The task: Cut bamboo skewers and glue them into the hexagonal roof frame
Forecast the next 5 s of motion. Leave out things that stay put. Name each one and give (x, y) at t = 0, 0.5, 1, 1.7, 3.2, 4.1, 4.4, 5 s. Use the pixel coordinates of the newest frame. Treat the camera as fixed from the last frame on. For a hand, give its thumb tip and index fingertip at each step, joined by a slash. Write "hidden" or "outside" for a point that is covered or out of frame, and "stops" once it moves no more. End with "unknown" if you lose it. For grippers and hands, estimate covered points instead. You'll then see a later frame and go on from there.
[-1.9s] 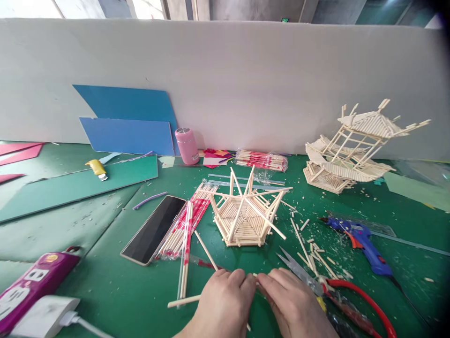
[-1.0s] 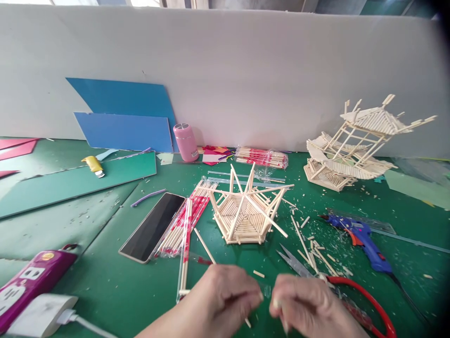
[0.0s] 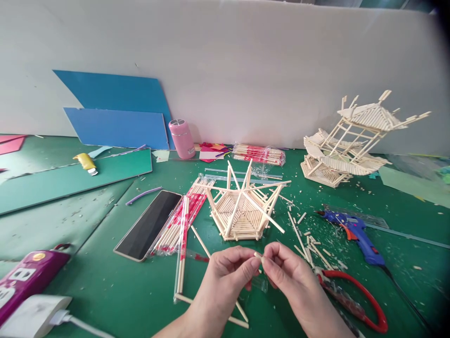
short bamboo stick: (258, 256) (249, 242) (250, 234) (254, 226) (250, 221) (251, 222) (256, 242) (266, 258)
left hand: (267, 258)/(268, 261) (243, 236)/(243, 245) (241, 231)/(242, 246) (232, 235)/(228, 217) (236, 227)/(237, 221) (237, 228)/(237, 217) (239, 258)/(242, 248) (248, 277)/(243, 263)
right hand: (264, 256)/(265, 269) (267, 256)/(261, 247) (252, 239)/(247, 238) (252, 224)/(248, 234) (251, 221)/(244, 232) (251, 222)/(246, 233) (263, 241)/(258, 257) (269, 260)/(263, 259)

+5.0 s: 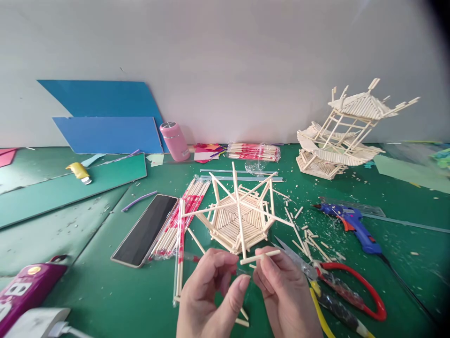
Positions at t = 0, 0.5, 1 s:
hexagonal bamboo frame: (237, 216) (238, 209) (235, 206)
left hand: (243, 277)/(237, 263) (236, 230)/(240, 232) (244, 272)/(249, 251)

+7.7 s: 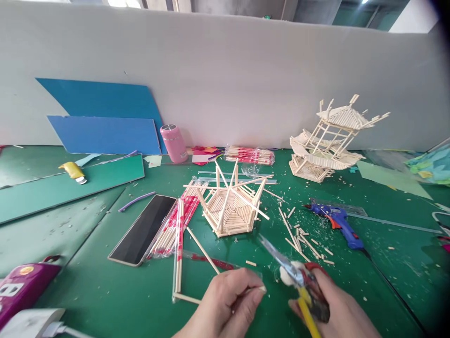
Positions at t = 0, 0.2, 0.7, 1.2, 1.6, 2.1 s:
short bamboo stick: (262, 289) (264, 285) (268, 275) (253, 265) (248, 257) (256, 245)
red and yellow handled shears: (301, 279) (313, 257) (305, 260) stops
left hand: (265, 294)/(270, 297) (256, 309)/(265, 291) (270, 271)/(270, 286) (265, 270)/(260, 272) (245, 250)/(242, 254) (252, 246)/(251, 248)
right hand: (300, 290)/(302, 277) (318, 278)/(323, 262) (308, 288)/(305, 275) (263, 282)/(262, 277) (253, 263)/(253, 257) (264, 246)/(262, 240)

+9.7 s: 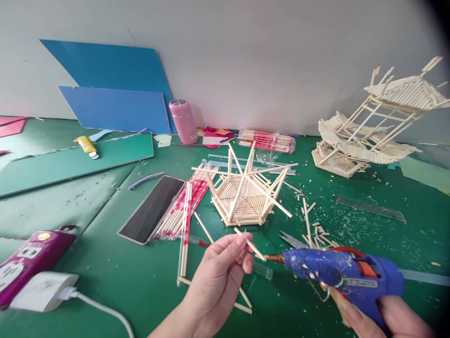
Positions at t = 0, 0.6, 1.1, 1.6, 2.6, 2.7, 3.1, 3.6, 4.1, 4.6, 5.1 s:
short bamboo stick: (250, 245) (255, 240) (259, 226) (255, 223) (254, 213) (253, 213) (251, 209) (251, 208) stops
left hand: (246, 237)/(254, 237) (256, 232)/(259, 245) (259, 221)/(257, 227) (255, 221)/(252, 235) (236, 219)/(230, 198) (237, 216)/(233, 196) (238, 212)/(244, 207) (237, 210)/(242, 211) (237, 212)/(238, 214) stops

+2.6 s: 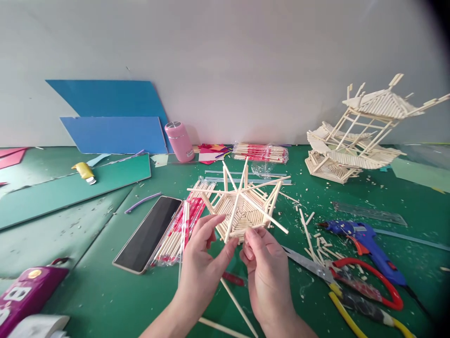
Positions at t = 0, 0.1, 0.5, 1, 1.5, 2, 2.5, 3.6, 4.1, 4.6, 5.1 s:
short bamboo stick: (252, 232) (251, 231) (249, 228) (249, 226) (249, 225) (250, 224) (250, 223) stops
left hand: (235, 239)/(227, 216) (235, 235)/(231, 214) (236, 231)/(242, 225) (236, 230)/(240, 230) (236, 231)/(237, 233) (236, 230)/(237, 233) (236, 230)/(238, 235) (237, 234)/(244, 231) stops
right hand: (248, 227)/(250, 244) (248, 225)/(250, 243) (248, 224)/(250, 241) (249, 222)/(250, 239) (249, 222)/(251, 238) (250, 220)/(250, 237) (251, 221)/(248, 233) (252, 220)/(248, 235) (252, 220)/(248, 234) (248, 218)/(242, 229) (247, 220)/(239, 230)

